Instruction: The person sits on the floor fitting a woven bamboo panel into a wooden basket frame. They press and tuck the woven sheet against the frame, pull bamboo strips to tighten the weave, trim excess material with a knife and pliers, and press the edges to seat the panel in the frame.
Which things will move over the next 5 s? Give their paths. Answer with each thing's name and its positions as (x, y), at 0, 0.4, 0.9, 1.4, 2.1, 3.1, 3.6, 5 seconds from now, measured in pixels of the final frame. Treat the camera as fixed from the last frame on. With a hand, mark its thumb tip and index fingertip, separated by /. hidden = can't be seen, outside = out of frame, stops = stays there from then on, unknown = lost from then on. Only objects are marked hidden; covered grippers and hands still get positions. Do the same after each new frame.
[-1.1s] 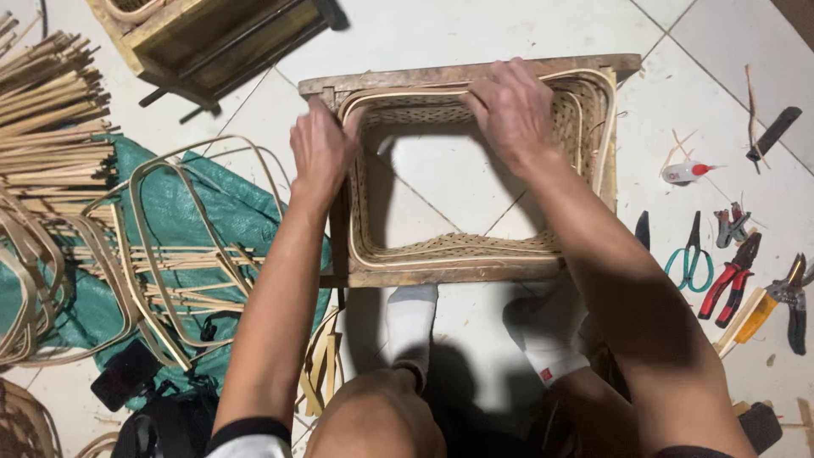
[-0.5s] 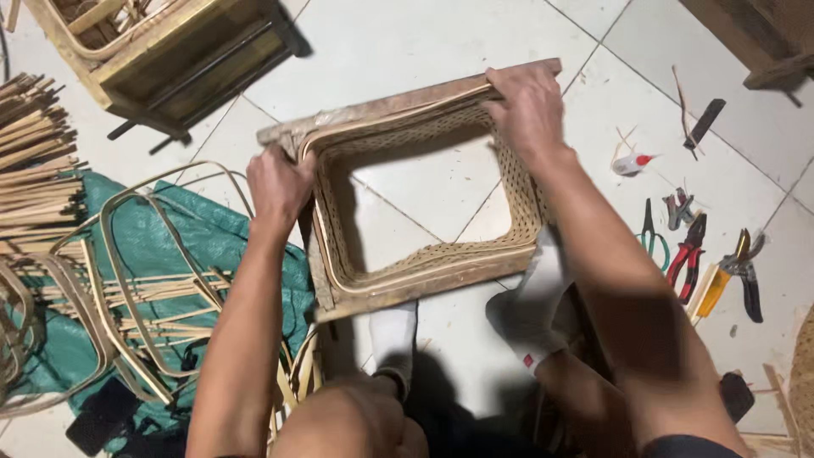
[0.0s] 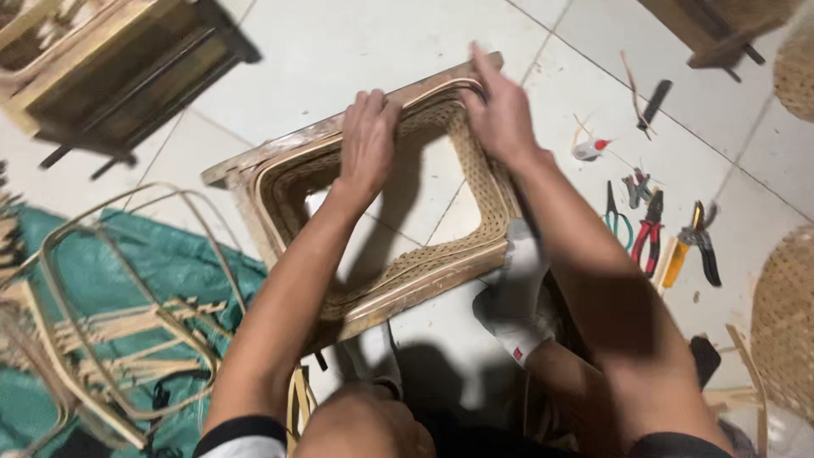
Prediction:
wooden frame lined with woven bamboo: (384, 201) (380, 201) (383, 198) (381, 197) (384, 196) (386, 207) (374, 206) (399, 212)
pale bamboo rim hoop: (384, 193) (382, 195) (386, 192) (382, 195) (386, 196) (388, 213) (375, 212) (398, 218)
left hand: (380, 118)/(394, 105) (386, 116)/(399, 102) (398, 116)/(406, 100) (408, 133)/(411, 121) (407, 139)/(408, 135) (409, 150)/(384, 160) (409, 152)/(362, 91) (408, 144)/(375, 114)
right hand: (461, 93)/(464, 64) (488, 139)/(514, 133) (497, 136)/(511, 131) (499, 136)/(508, 129) (497, 136)/(502, 135) (525, 45)/(517, 64) (478, 278)/(467, 256) (425, 304)/(426, 301)

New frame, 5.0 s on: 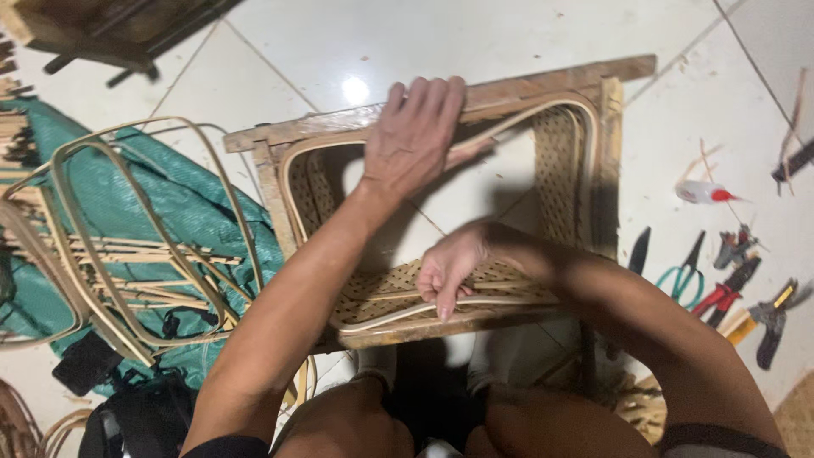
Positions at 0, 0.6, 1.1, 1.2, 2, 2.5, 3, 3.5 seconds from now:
wooden frame lined with woven bamboo: (445, 210) (438, 200) (454, 191) (456, 195) (463, 174) stops
pale bamboo rim hoop: (443, 216) (435, 207) (451, 194) (451, 196) (460, 175) stops
left hand: (481, 132)/(450, 81) (487, 132)/(433, 85) (497, 121)/(452, 50) (450, 129)/(415, 64) (325, 218)/(288, 203) (311, 140)/(236, 109) (300, 148)/(276, 107) (312, 156)/(280, 120)
right hand: (445, 316)/(447, 308) (435, 315)/(439, 305) (440, 304)/(420, 265) (446, 318)/(428, 261) (296, 199)/(314, 190) (421, 120)/(401, 133) (387, 95)/(374, 110) (396, 152)/(388, 158)

